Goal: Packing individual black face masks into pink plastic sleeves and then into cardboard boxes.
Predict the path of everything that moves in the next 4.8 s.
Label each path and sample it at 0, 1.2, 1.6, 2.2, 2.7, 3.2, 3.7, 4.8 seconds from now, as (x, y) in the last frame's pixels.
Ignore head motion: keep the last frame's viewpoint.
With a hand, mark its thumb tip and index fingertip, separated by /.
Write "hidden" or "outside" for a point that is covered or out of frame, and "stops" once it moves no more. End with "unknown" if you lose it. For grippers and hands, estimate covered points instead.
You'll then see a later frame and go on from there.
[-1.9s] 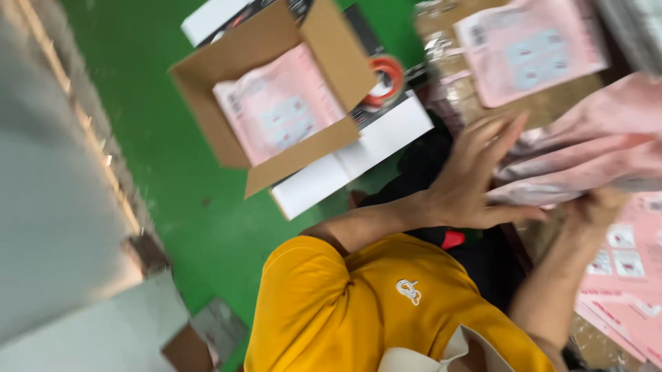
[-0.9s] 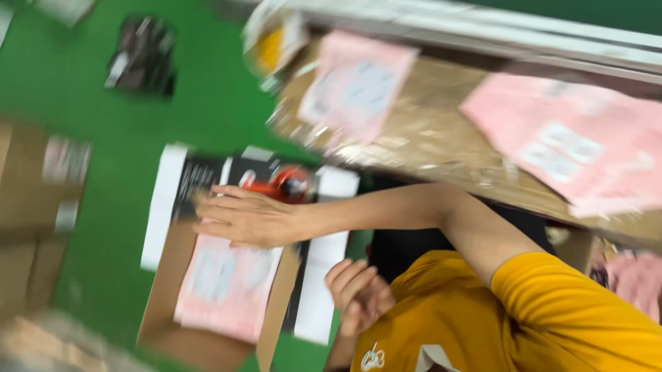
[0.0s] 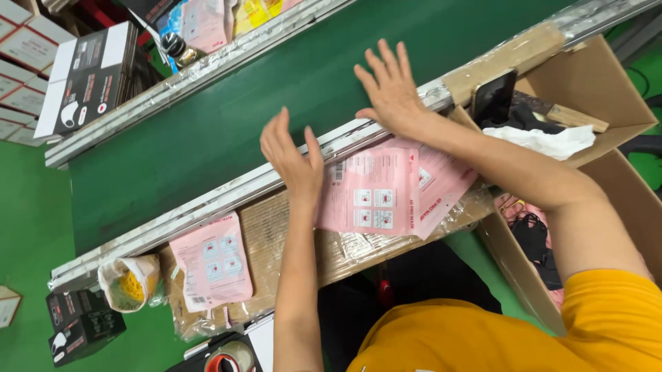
stack of black face masks: hidden (490, 0) (358, 76) (275, 273) (285, 280) (267, 297) (421, 307) (256, 293)
left hand: (309, 131)/(283, 110) (313, 125)/(274, 107) (323, 134)/(262, 102) (313, 275)/(251, 251) (316, 281)/(258, 262) (282, 281)/(246, 264) (227, 337)/(218, 302) (293, 281)/(266, 269)

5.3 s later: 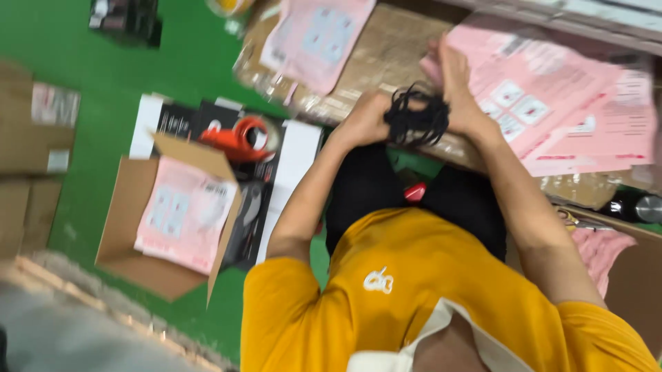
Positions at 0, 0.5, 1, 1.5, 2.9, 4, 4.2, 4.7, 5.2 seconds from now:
stack of black face masks: (417, 116) outside (623, 142) (623, 145) hidden hidden hidden hidden hidden
pink plastic mask sleeve: (525, 88) (525, 88) (511, 87) (524, 81) (489, 93) (378, 76) (346, 60) (351, 36) (241, 142)
filled pink mask packet: (319, 37) (319, 37) (319, 37) (319, 37) (319, 37) (319, 37) (319, 37) (340, 18) (223, 166)
left hand: (403, 123)/(420, 99) (559, 110)/(561, 91) (560, 144)/(553, 135) (571, 125)/(579, 119) (489, 98)/(499, 66) (352, 22)/(361, 30) outside (325, 56)/(317, 41) (189, 346)/outside
right hand: (408, 108)/(437, 37) outside (594, 153)/(638, 138) (600, 152)/(632, 140) (520, 113)/(503, 94) (396, 99)/(426, 4) (361, 67)/(368, 43) (354, 51)/(377, 18) (236, 156)/(207, 119)

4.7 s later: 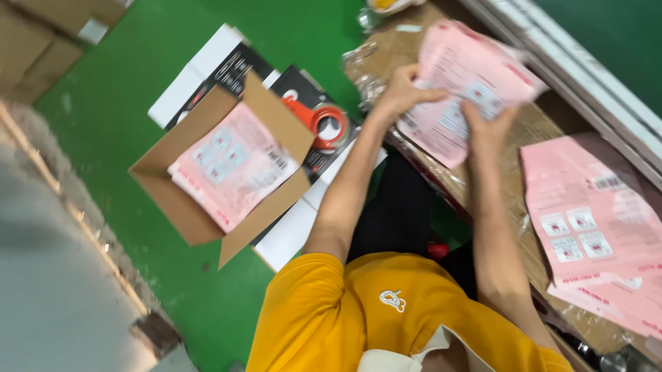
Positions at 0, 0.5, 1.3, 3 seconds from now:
pink plastic mask sleeve: (468, 93) (338, 139) (264, 198) hidden
filled pink mask packet: (478, 77) (325, 159) hidden hidden
cardboard mask box with black print: (222, 170) (222, 170) (222, 170) (276, 215)
left hand: (443, 99)/(440, 81) (229, 299)/(185, 320) (182, 257)/(175, 203) (270, 240)/(232, 220)
right hand: (465, 108)/(499, 92) (346, 150)/(337, 103) (272, 234)/(235, 201) unknown

